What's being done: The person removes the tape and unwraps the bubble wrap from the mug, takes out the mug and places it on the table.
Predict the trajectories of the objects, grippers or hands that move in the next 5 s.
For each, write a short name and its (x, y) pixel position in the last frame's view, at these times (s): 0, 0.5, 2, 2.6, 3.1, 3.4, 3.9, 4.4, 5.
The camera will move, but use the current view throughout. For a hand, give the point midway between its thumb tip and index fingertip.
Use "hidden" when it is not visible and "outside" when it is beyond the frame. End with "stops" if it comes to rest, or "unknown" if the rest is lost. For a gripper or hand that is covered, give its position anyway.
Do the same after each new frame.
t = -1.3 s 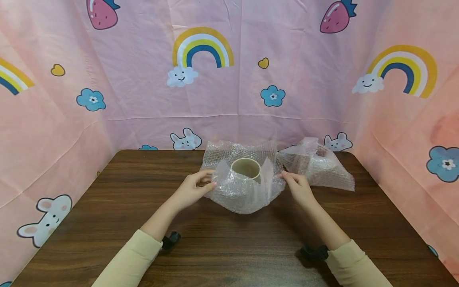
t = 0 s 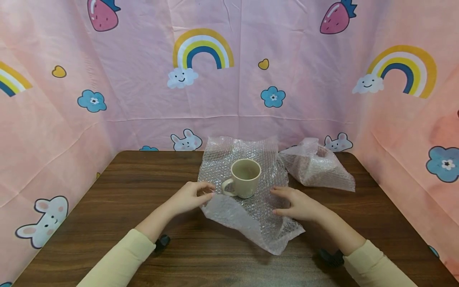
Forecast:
right hand: (264, 200) (263, 206) (264, 210) unknown

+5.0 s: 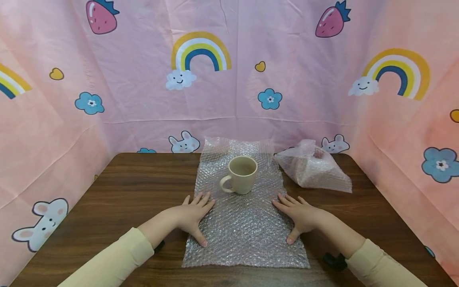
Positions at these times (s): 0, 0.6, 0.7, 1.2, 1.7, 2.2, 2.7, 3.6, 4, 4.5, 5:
left hand: (205, 220) (213, 191) (214, 188) (216, 183) (219, 183) (219, 183) (219, 184) (219, 184) (219, 183) (217, 184) (213, 184)

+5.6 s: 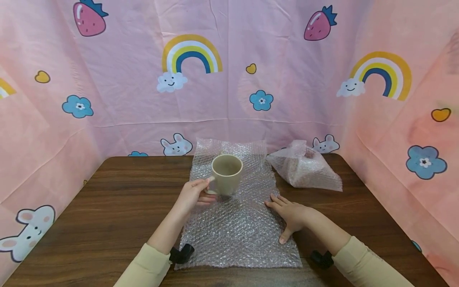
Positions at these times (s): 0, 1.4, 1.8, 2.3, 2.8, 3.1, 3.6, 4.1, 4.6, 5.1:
beige ceramic mug: (227, 175) (200, 161) (192, 159) (180, 157) (170, 157) (167, 157) (162, 160) (159, 163) (157, 166) (157, 168)
left hand: (202, 185) (177, 174) (170, 172) (159, 170) (152, 170) (149, 171) (145, 172) (143, 174) stops

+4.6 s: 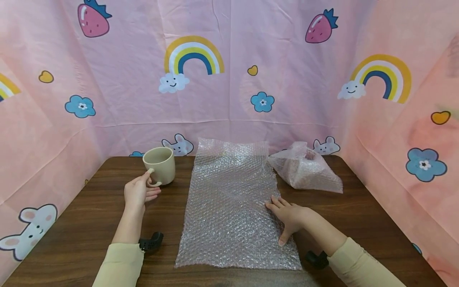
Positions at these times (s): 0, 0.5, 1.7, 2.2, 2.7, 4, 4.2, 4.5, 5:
left hand: (143, 175) (143, 177) (143, 179) (144, 180) (143, 181) (163, 162) (177, 163) (191, 163) (215, 169)

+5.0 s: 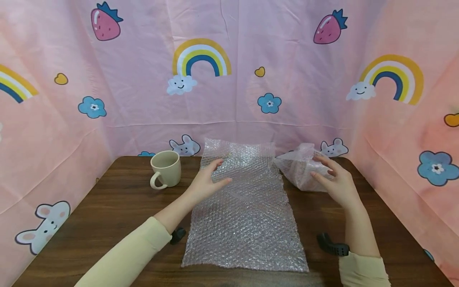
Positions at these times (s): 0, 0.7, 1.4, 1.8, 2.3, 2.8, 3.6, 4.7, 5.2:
left hand: (221, 169) (246, 166) (262, 162) (270, 160) (278, 156) (290, 160) (295, 163) (294, 165) (296, 161)
right hand: (305, 164) (317, 163) (324, 163) (321, 164) (323, 168) (319, 171) (319, 171) (312, 172) (313, 168)

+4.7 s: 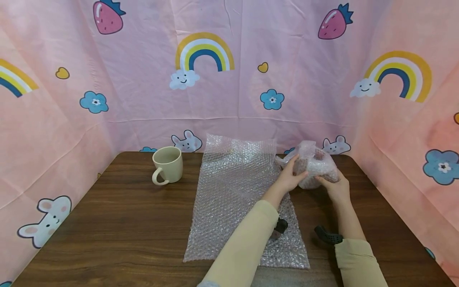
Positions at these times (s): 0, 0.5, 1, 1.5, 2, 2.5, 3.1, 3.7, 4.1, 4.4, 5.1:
bubble-wrapped mug bundle: (313, 166) (315, 163) (316, 158) (314, 156) (307, 154) (301, 154) (284, 158) (266, 161) (263, 164) (260, 165) (255, 171)
left hand: (296, 162) (298, 159) (298, 153) (295, 150) (286, 150) (280, 151) (263, 155) (245, 161) (243, 163) (241, 164) (235, 167)
right hand: (314, 170) (316, 166) (317, 160) (315, 157) (305, 157) (300, 156) (285, 160) (267, 163) (263, 165) (261, 167) (255, 173)

